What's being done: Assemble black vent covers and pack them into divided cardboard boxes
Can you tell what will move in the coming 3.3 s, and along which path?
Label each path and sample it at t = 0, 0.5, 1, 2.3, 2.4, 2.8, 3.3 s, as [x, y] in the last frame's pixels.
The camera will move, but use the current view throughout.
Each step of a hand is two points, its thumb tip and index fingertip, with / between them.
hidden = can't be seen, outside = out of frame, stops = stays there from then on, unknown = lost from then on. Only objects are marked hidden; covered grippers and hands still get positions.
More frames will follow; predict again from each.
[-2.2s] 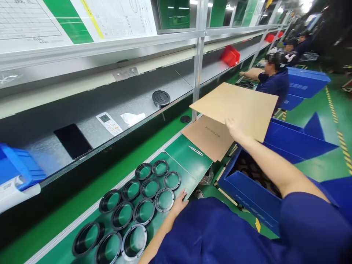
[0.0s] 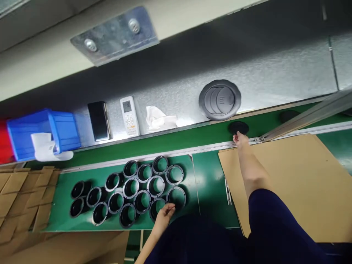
black round louvered vent cover: [238, 128] [180, 192] [150, 225] [155, 231] [153, 232] [141, 238] [144, 233]
left hand: [176, 208]/[175, 208] [173, 191]/[173, 178] [139, 207]/[154, 205] [151, 214]/[160, 219] [149, 214]/[157, 218] [133, 218]/[147, 220] [141, 213]/[152, 215]
right hand: [235, 130]/[237, 132] [181, 206]/[184, 201] [157, 236]/[166, 220] [155, 249]/[160, 210] [154, 250]/[157, 211] [143, 235]/[147, 223] [145, 249]/[150, 223]

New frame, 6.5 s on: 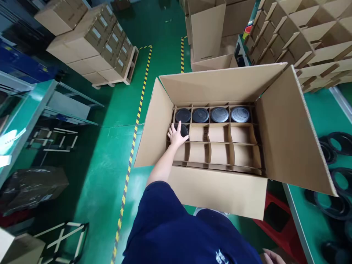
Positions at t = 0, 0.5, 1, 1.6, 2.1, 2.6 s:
left hand: [187, 137]/[179, 122] [194, 132]/[189, 124] outside outside outside outside

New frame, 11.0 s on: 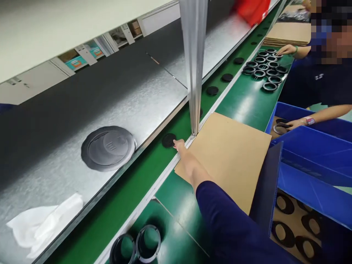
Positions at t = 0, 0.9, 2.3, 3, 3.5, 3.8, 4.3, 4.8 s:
black round louvered vent cover: [169, 140] outside outside outside outside outside outside [153, 247]
black plastic flanged ring: [149, 243] [149, 243] [149, 243] [149, 243] [149, 243] [149, 243] [149, 243] [156, 249]

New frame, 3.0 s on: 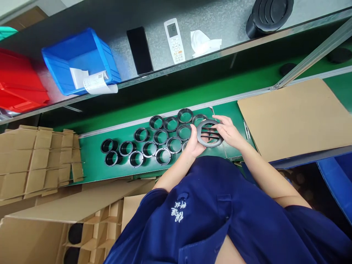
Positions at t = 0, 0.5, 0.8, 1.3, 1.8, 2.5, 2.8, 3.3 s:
black round louvered vent cover: [210, 133] [209, 128] [204, 125] [199, 135] [199, 121] [213, 118] stops
black round louvered vent cover: [288, 70] [288, 70] [288, 70] [288, 70] [288, 70] [288, 70] [257, 84] [211, 105]
left hand: [192, 123]/[212, 122] [189, 120]/[208, 118] [186, 119]/[206, 118] [191, 126]/[202, 126] [183, 130]/[184, 130] [193, 126]/[193, 124] unknown
right hand: [218, 126]/[210, 129] [224, 119]/[211, 121] [222, 114]/[207, 116] [199, 147]/[195, 129] [197, 133]/[195, 116] [209, 107]/[212, 100] unknown

